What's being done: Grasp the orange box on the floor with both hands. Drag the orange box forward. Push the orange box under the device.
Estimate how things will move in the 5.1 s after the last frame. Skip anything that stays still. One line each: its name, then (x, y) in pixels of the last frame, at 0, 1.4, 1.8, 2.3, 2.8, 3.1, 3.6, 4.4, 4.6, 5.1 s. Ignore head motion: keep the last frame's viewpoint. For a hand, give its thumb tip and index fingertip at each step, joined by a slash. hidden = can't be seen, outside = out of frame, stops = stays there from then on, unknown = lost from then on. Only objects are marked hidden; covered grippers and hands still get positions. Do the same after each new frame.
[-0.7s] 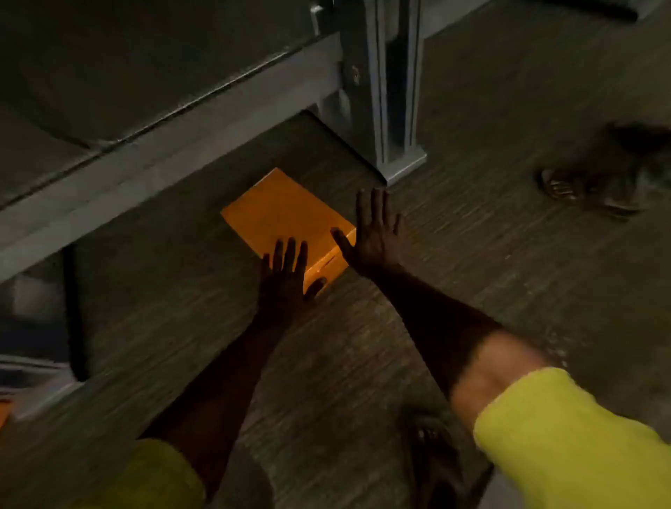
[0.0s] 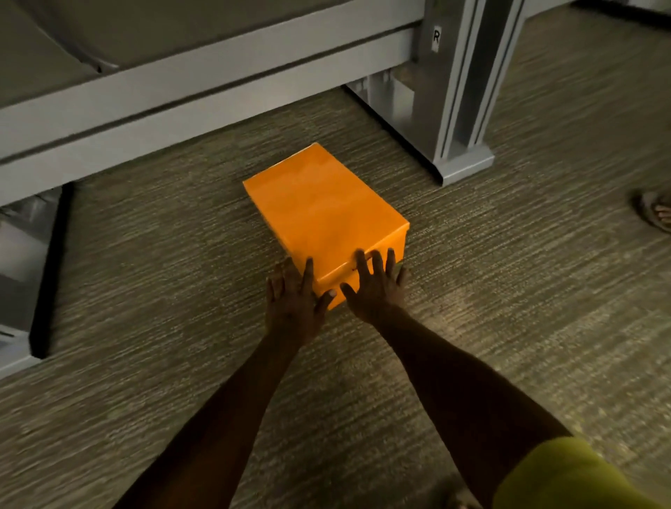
orange shoebox: (326, 218) (274, 265) (220, 289) (138, 323) (81, 341) (76, 341) (73, 336) (73, 334) (69, 335) (56, 339)
left hand: (331, 292)/(305, 263) (220, 327)/(217, 321) (162, 363)/(151, 353) (62, 413)/(52, 402) outside outside (14, 411)/outside (5, 399)/outside (5, 403)/outside outside
right hand: (341, 286)/(361, 251) (291, 310)/(324, 288) (233, 339)/(264, 309) (145, 364)/(183, 329) (91, 383)/(125, 350) (72, 411)/(119, 335) (102, 394)/(78, 344) (61, 355)/(110, 319) (68, 358)/(104, 318) (59, 367)/(94, 324)

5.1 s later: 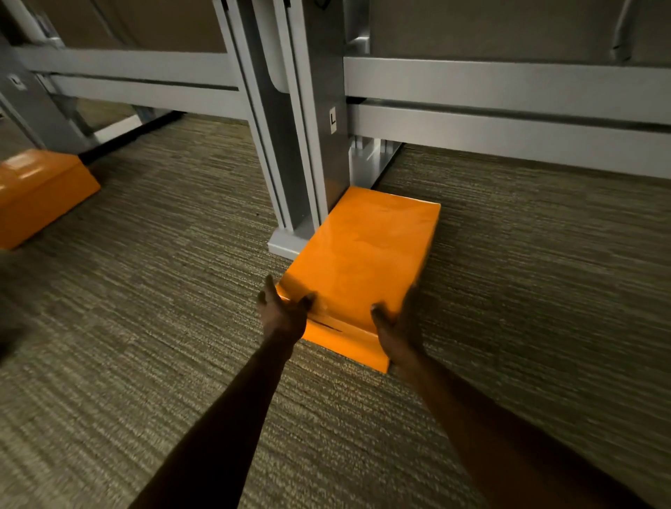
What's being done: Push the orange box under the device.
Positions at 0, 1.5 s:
left hand: (315, 299)/(271, 280) (348, 361)/(346, 301)
right hand: (372, 306)/(411, 289) (357, 377)/(375, 313)

